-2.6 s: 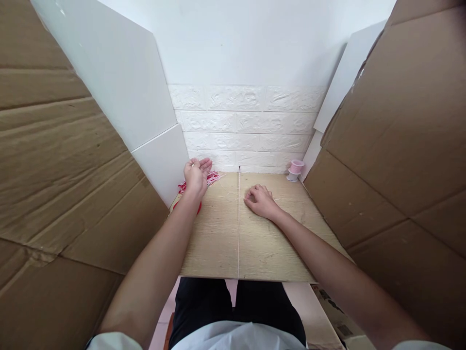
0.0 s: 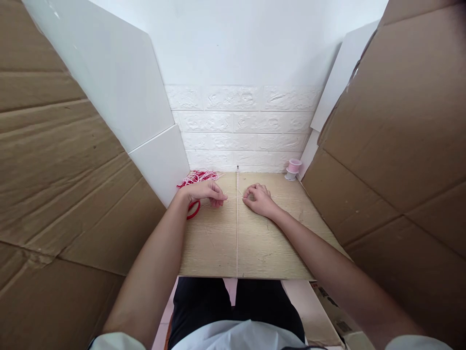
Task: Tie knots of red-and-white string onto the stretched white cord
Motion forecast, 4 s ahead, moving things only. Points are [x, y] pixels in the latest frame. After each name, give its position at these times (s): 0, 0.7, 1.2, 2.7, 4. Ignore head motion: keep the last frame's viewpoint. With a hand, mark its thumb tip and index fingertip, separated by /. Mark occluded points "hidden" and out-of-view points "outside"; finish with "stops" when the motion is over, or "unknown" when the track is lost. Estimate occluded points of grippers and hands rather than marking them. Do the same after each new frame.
thin pale pink string: [221, 202] [239, 197] [239, 194] [234, 202] [234, 201]
left hand: [227, 201]/[221, 204] [232, 205]/[219, 204] [232, 206]/[220, 205] [238, 199]/[235, 202] [233, 198]/[232, 203]
right hand: [245, 199]/[245, 198] [251, 197]/[253, 200] [253, 184]/[254, 181] [242, 201]/[244, 199] [244, 200]/[247, 205]

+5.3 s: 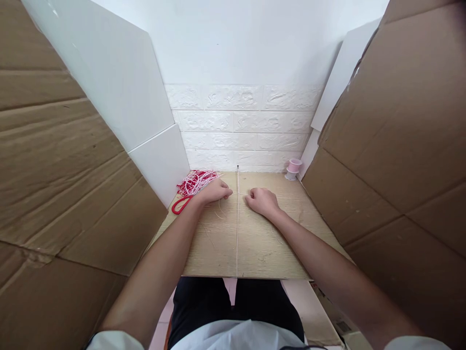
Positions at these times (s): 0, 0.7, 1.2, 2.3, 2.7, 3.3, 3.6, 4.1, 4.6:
left hand: [228, 195]/[226, 199] [227, 190]/[224, 195] [227, 191]/[223, 195] [225, 187]/[221, 192] [225, 188]/[221, 193] [233, 187]/[233, 186] [237, 188]/[236, 192] [235, 184]/[232, 192] [235, 185]/[231, 193]
right hand: [249, 196]/[252, 201] [252, 194]/[254, 199] [252, 193]/[255, 198] [256, 190]/[257, 195] [256, 192]/[256, 197] [249, 192]/[245, 187] [243, 199]/[239, 191] [242, 201]/[237, 193] [241, 201]/[236, 194]

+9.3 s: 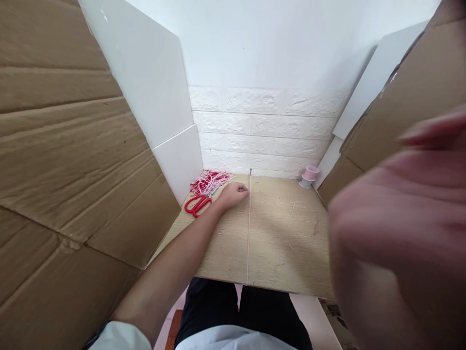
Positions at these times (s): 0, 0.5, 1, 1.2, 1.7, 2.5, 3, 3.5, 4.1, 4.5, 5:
thin pale pink string: [249, 193] [251, 191] [250, 192] [250, 194] [250, 193] [254, 190] [249, 188] [250, 193] [248, 200] [243, 203] [248, 201]
left hand: [247, 193]/[249, 194] [247, 189]/[246, 195] [247, 192]/[248, 196] [245, 192]/[247, 196] [245, 192]/[246, 196] [248, 191]/[248, 193] [245, 188]/[248, 181] [257, 191]/[256, 186] [255, 181]/[256, 191] [255, 179]/[255, 191] [259, 183]/[255, 191]

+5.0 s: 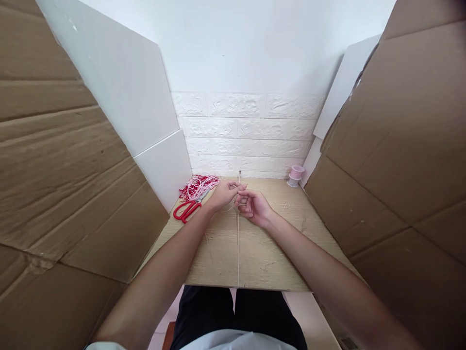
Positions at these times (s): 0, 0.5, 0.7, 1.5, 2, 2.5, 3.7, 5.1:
thin pale pink string: [237, 204] [244, 196] [243, 197] [237, 202] [253, 198] [252, 200] [260, 200] [269, 204]
left hand: [247, 186]/[244, 193] [244, 190]/[241, 192] [245, 188]/[243, 192] [241, 190]/[232, 197] [239, 195]/[226, 199] [237, 197]/[225, 200] [238, 197]/[227, 201] [239, 198]/[229, 202]
right hand: [240, 194]/[240, 199] [252, 186]/[249, 194] [244, 196]/[245, 198] [238, 207]/[239, 208] [252, 194]/[252, 201] [262, 204]/[267, 208] [274, 199]/[275, 199] [282, 216]/[281, 212]

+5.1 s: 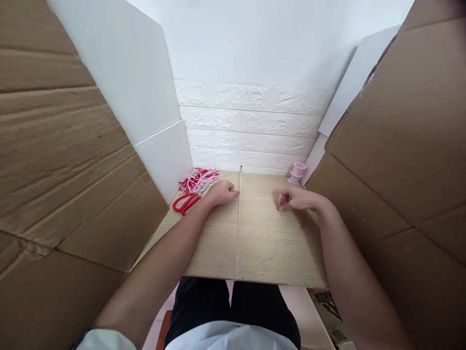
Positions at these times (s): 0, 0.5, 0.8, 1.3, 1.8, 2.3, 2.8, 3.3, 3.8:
thin pale pink string: [269, 199] [269, 203] [276, 189] [258, 189] [250, 204] [257, 204] [246, 200] stops
left hand: [238, 192]/[229, 196] [239, 193]/[229, 196] [238, 193]/[229, 197] [239, 192]/[229, 196] [238, 190]/[231, 195] [238, 190]/[234, 194] [238, 196]/[238, 196] [239, 201]/[238, 200] [238, 194]/[236, 194]
right hand: [281, 212]/[281, 208] [279, 218]/[279, 217] [278, 191]/[281, 191] [260, 189]/[262, 191] [253, 205]/[251, 206] [263, 207]/[264, 210] [251, 206]/[253, 208] stops

